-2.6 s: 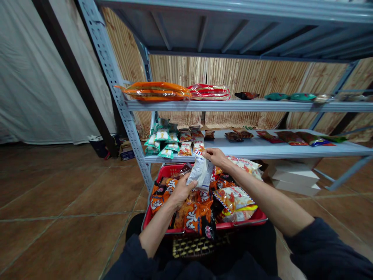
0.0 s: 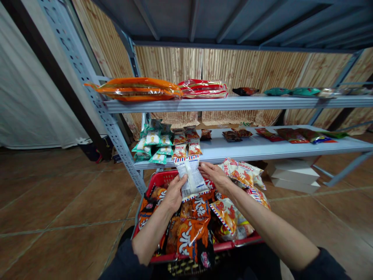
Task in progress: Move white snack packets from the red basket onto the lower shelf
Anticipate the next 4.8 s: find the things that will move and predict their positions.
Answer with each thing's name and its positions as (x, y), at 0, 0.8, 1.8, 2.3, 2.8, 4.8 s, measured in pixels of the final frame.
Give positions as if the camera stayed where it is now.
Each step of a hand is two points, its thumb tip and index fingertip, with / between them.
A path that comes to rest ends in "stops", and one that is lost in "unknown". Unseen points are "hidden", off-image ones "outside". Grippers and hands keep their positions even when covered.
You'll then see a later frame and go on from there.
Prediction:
white snack packet with striped edges: (191, 178) (195, 182) (193, 176) (195, 176) (190, 171) (194, 147)
left hand: (187, 175)/(189, 171) (190, 181)/(192, 175) (190, 177)/(192, 172) (189, 176)/(192, 171) (187, 173)/(188, 170) (192, 155)/(190, 146)
right hand: (202, 167)/(197, 166) (202, 163)/(204, 170) (201, 171)/(197, 168) (202, 170)/(199, 167) (198, 181)/(197, 170) (197, 152)/(198, 149)

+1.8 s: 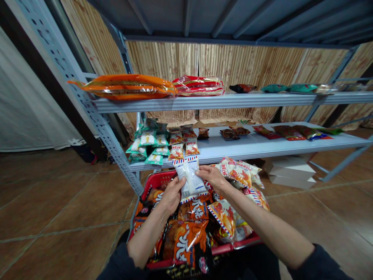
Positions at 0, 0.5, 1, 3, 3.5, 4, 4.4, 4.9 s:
white snack packet with striped edges: (190, 178) (192, 178) (187, 173) (191, 146) (190, 144) stops
left hand: (187, 179)/(189, 174) (186, 178)/(189, 173) (184, 175)/(184, 171) (189, 155)/(187, 146) (189, 155)/(189, 147) (189, 158)/(191, 150) stops
right hand: (198, 173)/(194, 169) (199, 171)/(196, 168) (195, 183)/(194, 172) (194, 152)/(195, 149) (194, 149)/(195, 147) (194, 150)/(195, 148) (193, 149)/(195, 147) (192, 149)/(195, 145)

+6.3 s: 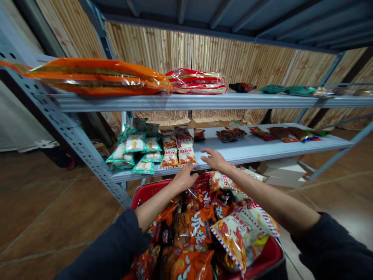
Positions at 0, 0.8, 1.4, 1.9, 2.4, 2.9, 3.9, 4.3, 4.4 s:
white snack packet with striped edges: (248, 175) (249, 183) (257, 184) (251, 173) (204, 207) (193, 196) (201, 207) stops
left hand: (197, 175)/(198, 169) (213, 232)/(217, 220) (216, 227)/(218, 216) (216, 212)/(219, 207) (203, 200)/(204, 193) (192, 203)/(188, 189) (192, 215)/(195, 209) (190, 221)/(190, 214) (189, 221)/(191, 214)
right hand: (202, 157)/(200, 153) (251, 198)/(242, 185) (270, 188)/(263, 177) (272, 188)/(266, 175) (223, 235)/(206, 226) (219, 200)/(208, 184) (212, 182)/(207, 182) (208, 184)/(204, 182) (207, 184)/(204, 182)

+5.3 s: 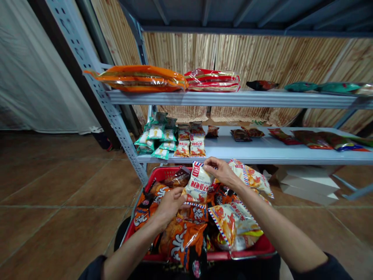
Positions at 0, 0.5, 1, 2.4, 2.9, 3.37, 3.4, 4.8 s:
white snack packet with striped edges: (198, 184) (201, 185) (203, 186) (192, 181) (190, 176) (192, 175) (193, 175) (192, 172)
left hand: (191, 196)/(191, 191) (194, 196)/(195, 191) (194, 197)/(194, 192) (188, 177)/(190, 173) (185, 173)/(187, 170) (186, 173)/(187, 171) (186, 173)/(187, 171) (187, 167)/(187, 172)
right hand: (204, 168)/(204, 168) (206, 168)/(205, 168) (203, 171)/(202, 170) (198, 162)/(196, 156) (198, 172)/(197, 170) (196, 176)/(195, 169) (196, 176)/(196, 169) (194, 186)/(195, 185)

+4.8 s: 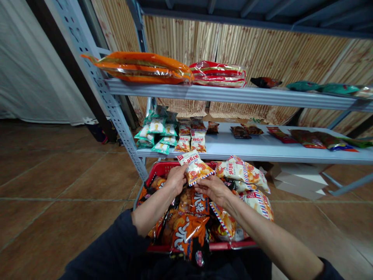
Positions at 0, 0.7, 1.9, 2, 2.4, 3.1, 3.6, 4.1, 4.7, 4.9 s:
white snack packet with striped edges: (195, 167) (196, 167) (198, 167) (199, 167) (198, 167) (200, 162) (189, 165) (194, 169) stops
left hand: (190, 163)/(189, 167) (192, 163)/(190, 167) (194, 168)/(194, 166) (194, 168)/(195, 166) (193, 169)/(195, 166) (200, 171)/(197, 160) (190, 168)/(192, 163) (189, 168)/(192, 163) (184, 157)/(184, 160) (183, 156)/(183, 159)
right hand: (197, 181)/(198, 181) (199, 179)/(202, 180) (205, 172)/(204, 167) (205, 172)/(204, 166) (205, 172)/(204, 166) (203, 173)/(206, 160) (200, 178)/(198, 164) (204, 169)/(201, 165) stops

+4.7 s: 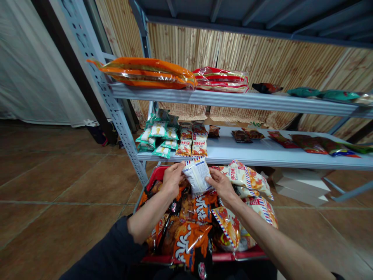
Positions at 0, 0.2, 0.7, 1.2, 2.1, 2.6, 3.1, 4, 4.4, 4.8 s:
white snack packet with striped edges: (198, 176) (197, 176) (198, 174) (196, 174) (194, 172) (192, 170) (200, 162) stops
left hand: (187, 162)/(186, 165) (185, 161)/(185, 164) (192, 171)/(195, 171) (195, 174)/(196, 172) (192, 172)/(192, 169) (192, 169)/(193, 168) (196, 166)/(194, 168) (195, 171)/(195, 166) (199, 182)/(198, 166) (197, 175)/(199, 170)
right hand: (207, 178)/(206, 170) (207, 178)/(205, 170) (208, 172)/(205, 169) (208, 170)/(207, 167) (211, 176)/(207, 168) (199, 190)/(198, 176) (208, 176)/(205, 164) (211, 176)/(209, 172) stops

